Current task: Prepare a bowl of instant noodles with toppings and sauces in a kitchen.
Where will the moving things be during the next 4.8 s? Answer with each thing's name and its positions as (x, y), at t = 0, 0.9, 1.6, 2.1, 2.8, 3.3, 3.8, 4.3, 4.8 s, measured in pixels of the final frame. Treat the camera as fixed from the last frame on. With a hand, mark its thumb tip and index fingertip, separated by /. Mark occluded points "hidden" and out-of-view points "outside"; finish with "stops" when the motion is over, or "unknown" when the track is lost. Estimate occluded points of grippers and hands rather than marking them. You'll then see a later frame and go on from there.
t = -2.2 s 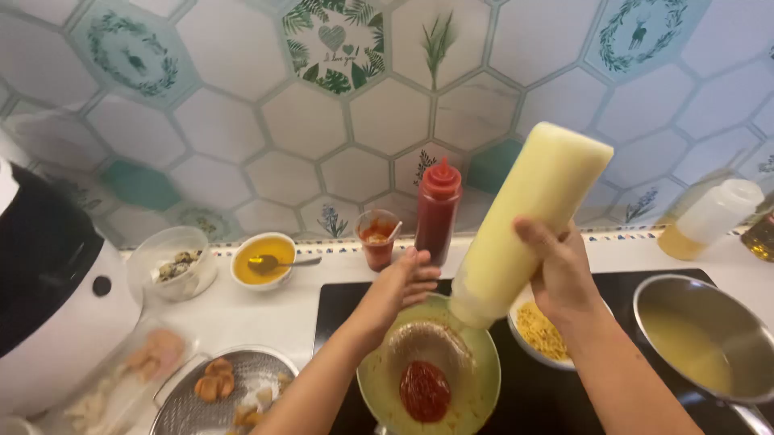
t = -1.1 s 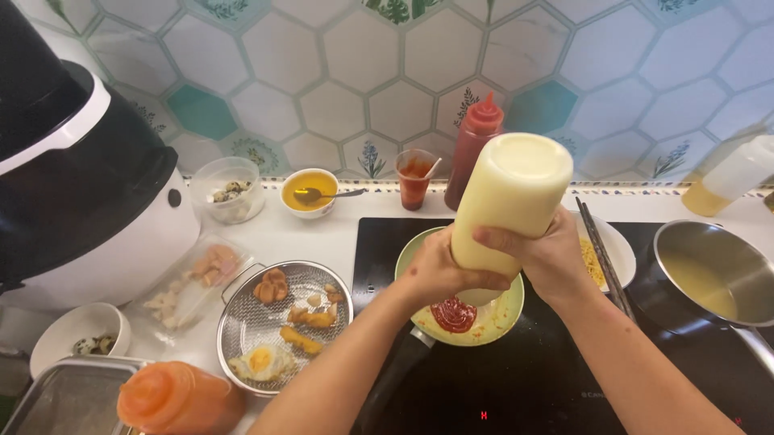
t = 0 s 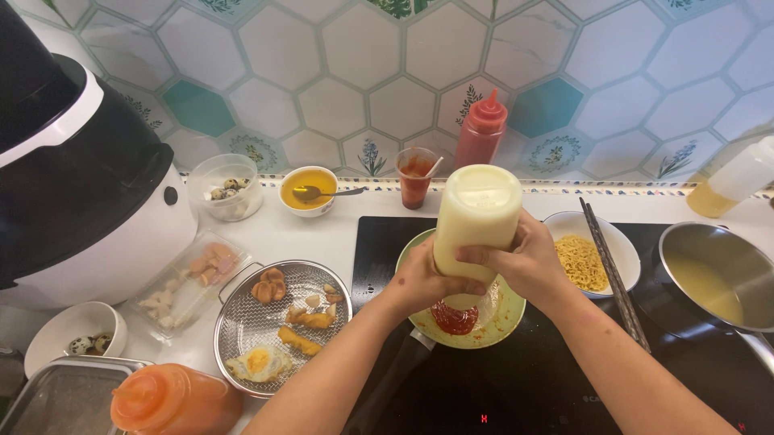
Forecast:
pale yellow mayonnaise squeeze bottle: (476, 230) (522, 215) (525, 154) (530, 169) stops
green frying pan with black handle: (461, 300) (461, 300) (461, 300) (439, 283) hidden hidden hidden hidden hidden
left hand: (481, 293)/(472, 239) (501, 276)/(475, 212) (386, 357)/(372, 352) (383, 424)/(366, 412) unknown
right hand: (463, 256)/(467, 211) (535, 200)/(528, 188) (516, 160)/(491, 171) (549, 151)/(532, 165) unknown

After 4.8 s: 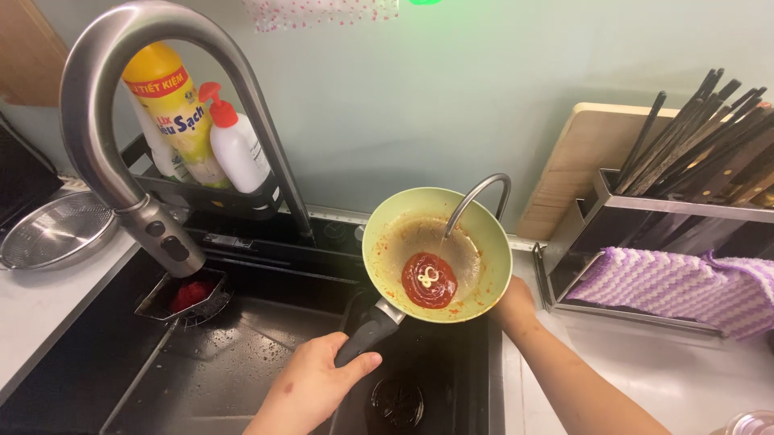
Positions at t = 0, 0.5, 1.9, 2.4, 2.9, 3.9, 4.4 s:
left hand: (375, 358)/(355, 368) (377, 376)/(369, 384) unknown
right hand: (480, 290)/(489, 285) (480, 294)/(493, 293) (551, 313)/(542, 315) unknown

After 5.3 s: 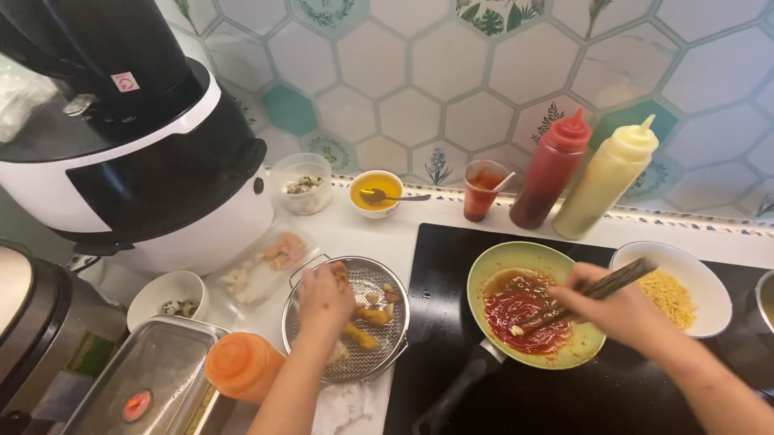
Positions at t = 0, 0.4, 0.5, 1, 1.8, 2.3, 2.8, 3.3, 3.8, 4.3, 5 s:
pair of dark chopsticks: (587, 295) (579, 295) (577, 290) (615, 299) (596, 291) (590, 296) (593, 299) (590, 281) (604, 295) (632, 296) (635, 290)
handful of fried sausage slices: (337, 274) hidden hidden hidden (513, 284) (513, 284) (513, 284) (541, 287) (547, 288) (554, 284) (554, 284)
handful of small pale fried pieces: (382, 295) (382, 295) (382, 295) (382, 295) (382, 295) (382, 295) (386, 291) (382, 284) (389, 282) (445, 282) (537, 282)
left hand: (350, 283)/(339, 270) (364, 276)/(354, 263) (365, 278)/(361, 267) (394, 266)/(391, 258) (365, 278)/(363, 267) (356, 327)/(347, 286) (392, 310)/(375, 276) (392, 299)/(383, 279) (396, 290)/(390, 274) (473, 279)/(470, 262) (406, 288)/(400, 274)
right hand: (548, 289)/(565, 298) (544, 291)/(558, 299) (546, 286)/(557, 291) (571, 294)/(583, 300) (559, 282)/(569, 291) (550, 286)/(565, 294) (550, 288)/(566, 297) (568, 272)/(566, 274) (586, 279)/(588, 288) (612, 277)/(610, 288) (621, 270)/(619, 285)

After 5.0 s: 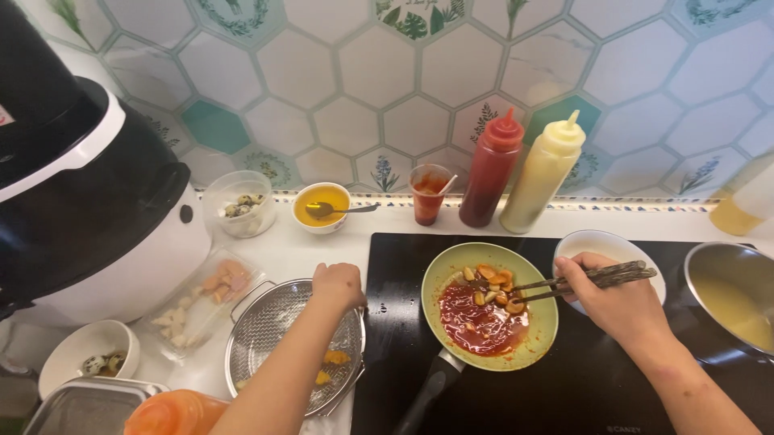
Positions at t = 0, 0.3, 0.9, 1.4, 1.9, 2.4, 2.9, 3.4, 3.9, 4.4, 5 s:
pair of dark chopsticks: (576, 282) (576, 285) (621, 268) (746, 284) (726, 304) (652, 287) (587, 326) outside outside outside (544, 338)
white bowl with dark rim: (610, 268) (610, 268) (610, 268) (610, 268) (603, 278) (537, 245) (496, 260) (532, 226) (621, 256) (612, 257) (612, 257)
clump of yellow instant noodles: (603, 281) (603, 281) (603, 281) (603, 281) (592, 286) (511, 250) (502, 333) (502, 333) (502, 333) (502, 333) (480, 321)
left hand: (362, 302)/(354, 288) (356, 291)/(356, 285) (506, 286)/(499, 270) (600, 302)/(570, 284) (560, 253)/(558, 263) (497, 223)/(494, 230) (469, 303)/(462, 229) (489, 230)/(497, 240) (580, 254)/(587, 255) (564, 256)/(552, 257) outside
right hand: (562, 263)/(561, 277) (562, 260)/(561, 274) (610, 248)/(595, 263) (724, 256)/(709, 267) (721, 279)/(699, 286) (644, 267)/(619, 270) (579, 298)/(563, 315) outside/(770, 292) outside outside (527, 327)/(529, 323)

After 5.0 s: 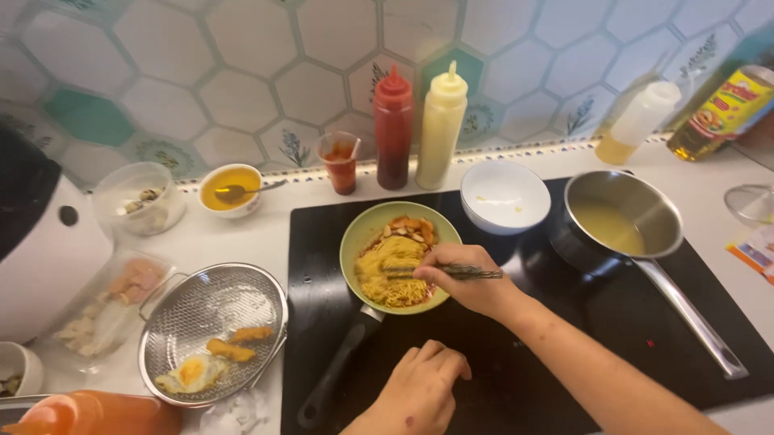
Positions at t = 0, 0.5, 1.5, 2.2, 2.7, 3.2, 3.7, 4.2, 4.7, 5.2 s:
pair of dark chopsticks: (441, 273) (486, 257) (477, 244) (480, 253) (481, 252) (485, 253) (453, 248) (459, 229) (415, 238) (407, 251)
handful of fried sausage slices: (411, 228) (411, 228) (411, 228) (411, 228) (411, 228) (411, 228) (411, 228) (402, 228) (364, 232) (380, 235)
handful of small pale fried pieces: (400, 232) (400, 232) (400, 232) (400, 232) (400, 232) (400, 232) (400, 232) (393, 232) (383, 235) (372, 238)
left hand: (441, 394)/(463, 378) (499, 425)/(501, 385) (502, 424)/(499, 385) (501, 426)/(503, 382) (502, 429)/(504, 385) outside (373, 401)/(371, 371) (358, 360)/(349, 351) (363, 359)/(356, 360) (359, 355)/(353, 357)
right hand: (426, 266)/(429, 263) (473, 240)/(467, 252) (473, 218)/(467, 236) (475, 227)/(467, 247) (479, 228)/(469, 246) (484, 227)/(474, 245) (453, 236)/(445, 242) (456, 211)/(455, 225) (416, 225)/(413, 235) (404, 237)/(403, 244)

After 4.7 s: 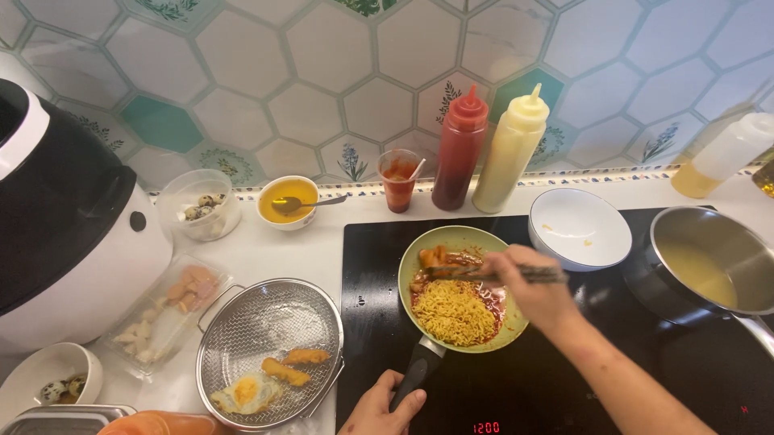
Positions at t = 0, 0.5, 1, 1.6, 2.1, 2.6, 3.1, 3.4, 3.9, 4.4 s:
pair of dark chopsticks: (493, 273) (484, 287) (501, 280) (490, 270) (542, 274) (509, 271) (516, 267) (526, 277) (523, 274) (522, 320)
handful of fried sausage slices: (433, 260) (451, 265) (426, 270) (421, 276) (441, 270) (430, 269) (440, 263) (438, 265) (433, 266) (430, 266)
handful of small pale fried pieces: (452, 264) (441, 267) (436, 258) (458, 256) (466, 264) (456, 255) (459, 269) (463, 263) (448, 259) (444, 264)
right hand: (496, 260)/(490, 269) (482, 272)/(478, 278) (500, 271)/(493, 272) (488, 262)/(480, 262) (532, 256)/(526, 266) (499, 264)/(492, 267) (515, 259)/(510, 257) (518, 268)/(514, 270) (518, 270)/(516, 266) (529, 310)/(527, 306)

